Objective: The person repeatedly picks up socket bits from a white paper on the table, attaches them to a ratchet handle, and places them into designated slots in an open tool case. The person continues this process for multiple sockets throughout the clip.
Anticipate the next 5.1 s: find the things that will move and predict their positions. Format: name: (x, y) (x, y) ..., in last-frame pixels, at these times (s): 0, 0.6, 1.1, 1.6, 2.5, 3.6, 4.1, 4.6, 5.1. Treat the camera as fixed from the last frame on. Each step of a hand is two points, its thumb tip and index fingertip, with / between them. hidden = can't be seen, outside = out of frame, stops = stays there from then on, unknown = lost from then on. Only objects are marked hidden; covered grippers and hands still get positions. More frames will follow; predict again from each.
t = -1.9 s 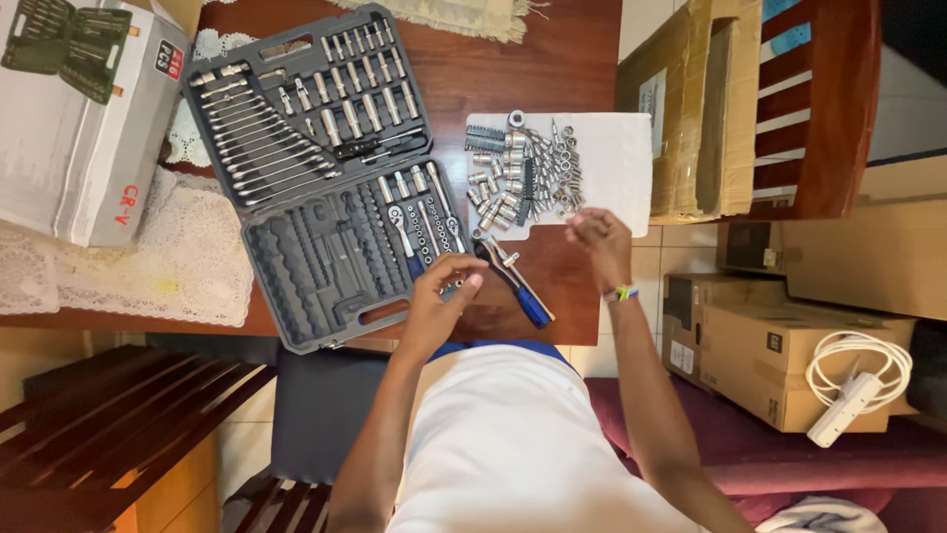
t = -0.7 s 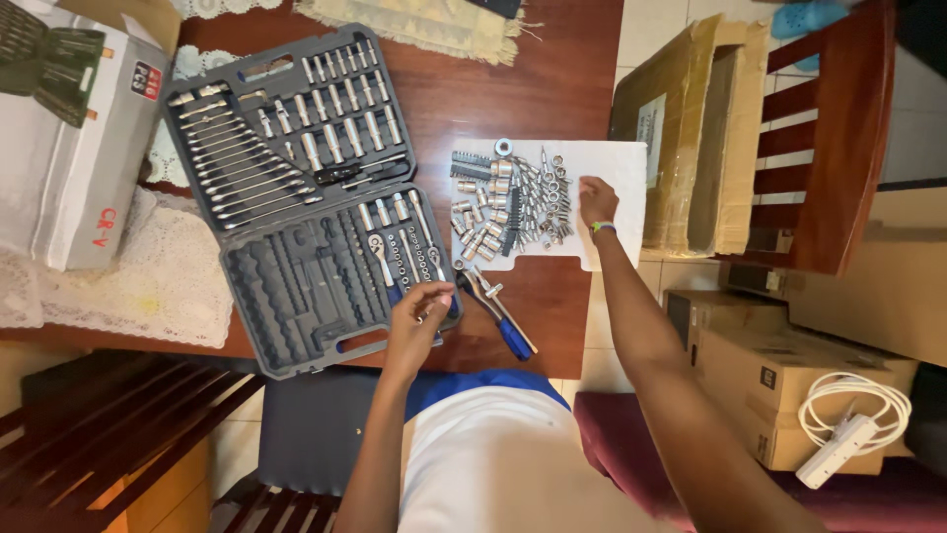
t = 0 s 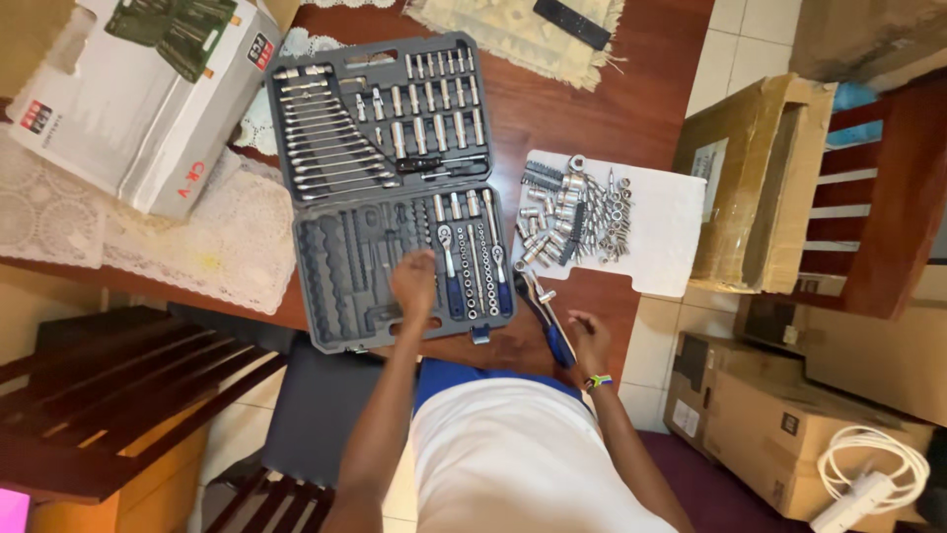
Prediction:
small chrome socket bit: hidden (558, 305) (557, 300) (562, 301) (504, 286) (536, 354) (544, 357) stops
left hand: (427, 254)/(425, 254) (414, 222)/(414, 221) (411, 224)/(412, 224) (412, 220)/(408, 222) (494, 281)/(502, 280) (540, 342)/(551, 360) (549, 344)/(561, 363) (548, 353)/(559, 369) (543, 351)/(557, 363)
right hand: (573, 321)/(571, 315) (559, 306)/(556, 298) (559, 302)/(558, 293) (563, 303)/(563, 293) (527, 289)/(498, 298) (545, 359)/(518, 354) (551, 360)/(525, 353) (552, 368)/(530, 367) (550, 366)/(530, 365)

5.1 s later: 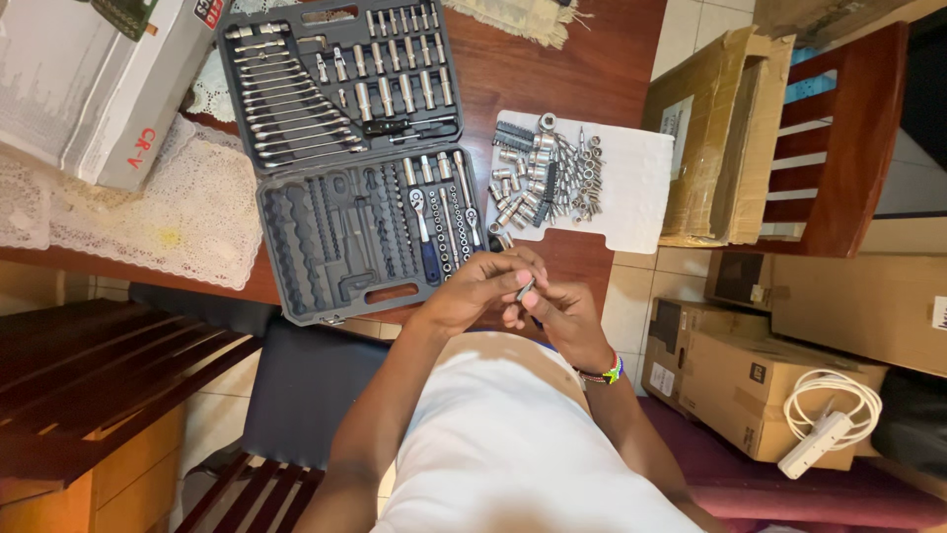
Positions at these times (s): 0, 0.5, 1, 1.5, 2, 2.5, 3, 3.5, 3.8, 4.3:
small chrome socket bit: (524, 290) (527, 269) (480, 255) (479, 252) (477, 258) (393, 201) hidden hidden hidden hidden
small chrome socket bit: hidden hidden hidden hidden (616, 205) (513, 275) (489, 238) (493, 250) (491, 247) (481, 232)
left hand: (523, 275)/(537, 289) (531, 260)/(533, 249) (509, 242)/(510, 230) (504, 239)/(504, 230) (499, 245)/(499, 236) (400, 199)/(395, 190) (381, 180)/(372, 181) (372, 178)/(373, 180) (373, 178)/(375, 179) (434, 195)/(440, 194)
right hand: (530, 296)/(510, 300) (536, 268)/(536, 255) (606, 204)/(606, 202) (608, 194)/(609, 193) (614, 205)/(615, 197) (510, 275)/(508, 269) (485, 240)/(482, 232) (490, 251)/(487, 245) (487, 247)/(484, 240) (492, 230)/(478, 229)

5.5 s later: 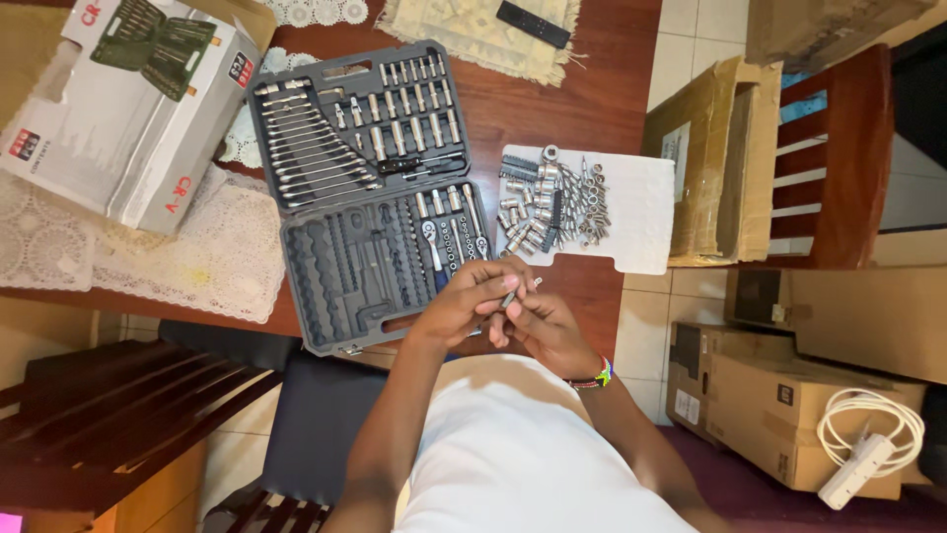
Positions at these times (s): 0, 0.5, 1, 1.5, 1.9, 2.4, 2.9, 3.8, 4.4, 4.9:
small chrome socket bit: (509, 298) (501, 298) (496, 300) (503, 287) (514, 271) (504, 281) hidden hidden hidden hidden
small chrome socket bit: hidden hidden hidden hidden hidden hidden hidden (604, 242) (521, 289) (520, 275)
left hand: (509, 274)/(520, 296) (504, 274)/(514, 293) (496, 280)/(509, 294) (493, 277)/(502, 281) (511, 276)/(514, 270) (530, 273)/(532, 258) (505, 266)/(508, 258) (409, 239)/(410, 236) (391, 209)/(386, 203) (393, 206)/(388, 209)
right hand: (518, 308)/(487, 311) (513, 306)/(482, 311) (509, 306)/(481, 315) (519, 293)/(493, 297) (524, 289)/(522, 270) (603, 223)/(600, 214) (615, 229)/(618, 227) (601, 240)/(604, 233) (520, 290)/(518, 285) (517, 276)/(515, 270)

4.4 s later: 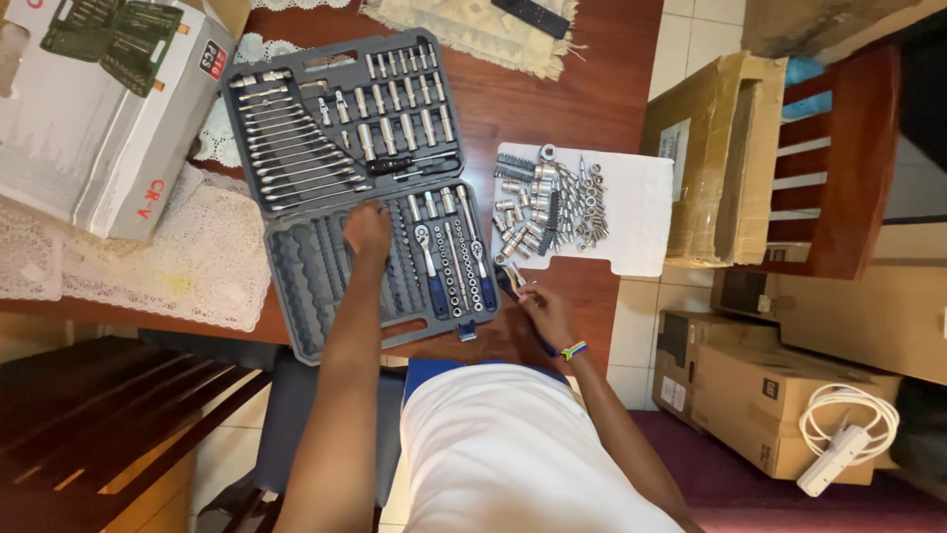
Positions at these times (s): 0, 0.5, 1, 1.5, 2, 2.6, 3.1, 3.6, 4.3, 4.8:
small chrome socket bit: (524, 298) (523, 284) (509, 282) (516, 280) (517, 280) (511, 278) (514, 280) (517, 279) (509, 285) (511, 288)
left hand: (385, 211)/(379, 204) (387, 205)/(382, 208) (381, 212)/(381, 208) (381, 211)/(382, 210) (380, 212)/(381, 208) (384, 204)/(381, 209) (384, 200)/(382, 210) (396, 205)/(393, 212) (425, 285)/(419, 284) (423, 284)/(418, 287)
right hand: (522, 299)/(520, 293) (520, 285)/(517, 279) (508, 285)/(505, 277) (516, 282)/(513, 276) (516, 281)/(513, 275) (508, 282)/(506, 276) (510, 284)/(508, 277) (515, 282)/(512, 276) (508, 289)/(503, 281) (510, 292)/(505, 283)

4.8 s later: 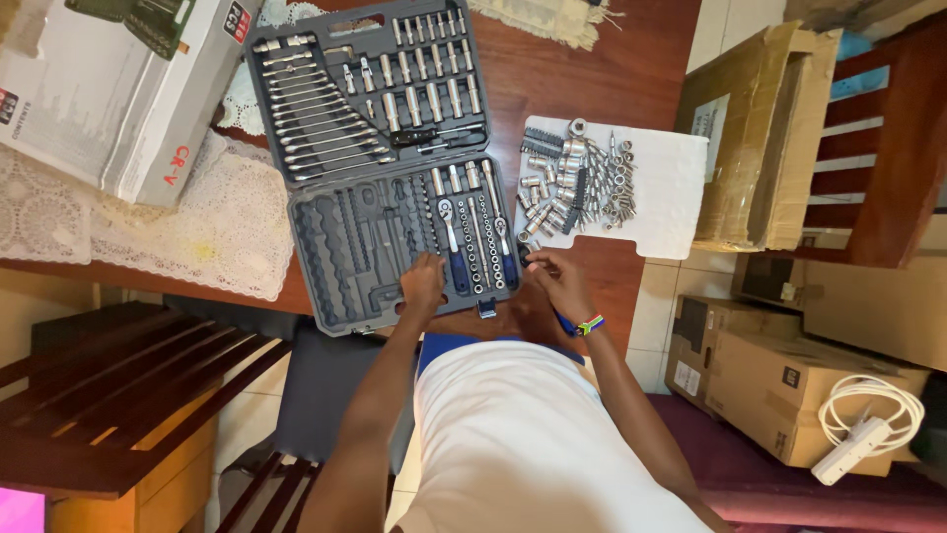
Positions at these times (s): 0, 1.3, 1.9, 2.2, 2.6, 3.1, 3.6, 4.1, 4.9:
small chrome socket bit: (534, 265) (552, 295) (548, 309) (551, 313) (555, 310) (569, 324) (578, 329) (565, 322) (573, 314)
left hand: (443, 260)/(438, 263) (542, 297)/(546, 289) (538, 305)/(542, 295) (542, 311)/(551, 302) (545, 306)/(547, 308) (567, 304)/(592, 314) (578, 314)/(602, 326) (564, 305)/(591, 319) (571, 294)/(595, 311)
right hand: (533, 269)/(528, 261) (561, 298)/(538, 309) (554, 322)/(530, 320) (570, 316)/(540, 334) (572, 307)/(542, 327) (579, 326)/(555, 332) (589, 333)/(564, 339) (573, 327)/(545, 336) (581, 322)/(550, 329)

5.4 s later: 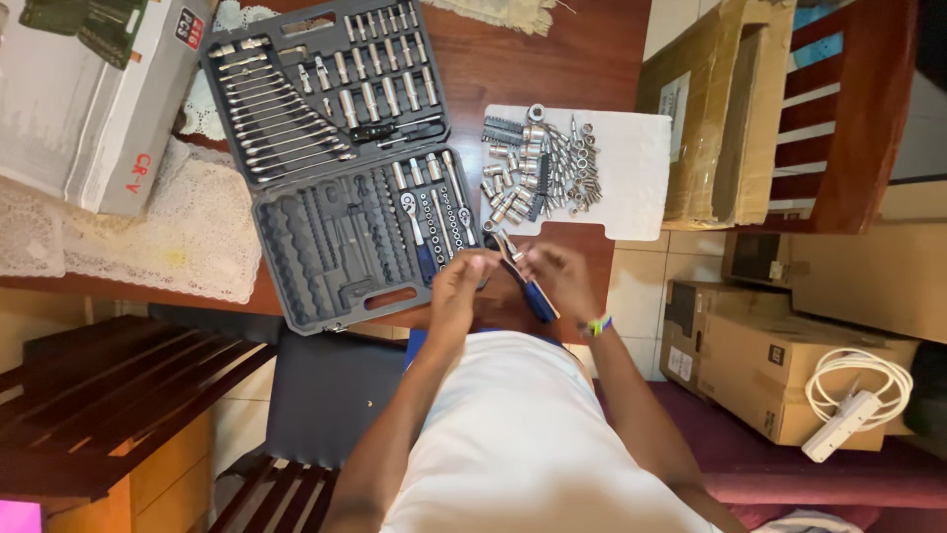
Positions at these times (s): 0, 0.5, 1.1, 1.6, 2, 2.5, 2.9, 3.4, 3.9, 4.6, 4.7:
small chrome socket bit: hidden hidden (589, 211) (537, 240) (490, 265) (476, 257) (474, 257) (450, 254) (467, 286) (471, 325) (471, 329)
left hand: (482, 259)/(495, 265) (507, 254)/(508, 247) (498, 253)/(500, 247) (446, 273)/(445, 271) (402, 241)/(397, 237) (405, 239)/(398, 244) (403, 237)/(397, 243) (440, 257)/(445, 249) (459, 292)/(464, 279) (458, 323)/(466, 318) (456, 323)/(466, 321)
right hand: (534, 256)/(525, 254) (591, 208)/(594, 213) (588, 208)/(588, 200) (558, 226)/(554, 221) (487, 269)/(484, 263) (473, 260)/(469, 252) (472, 261)/(468, 252) (471, 256)/(471, 236) (478, 296)/(480, 282) (483, 330)/(481, 316) (479, 340)/(479, 321)

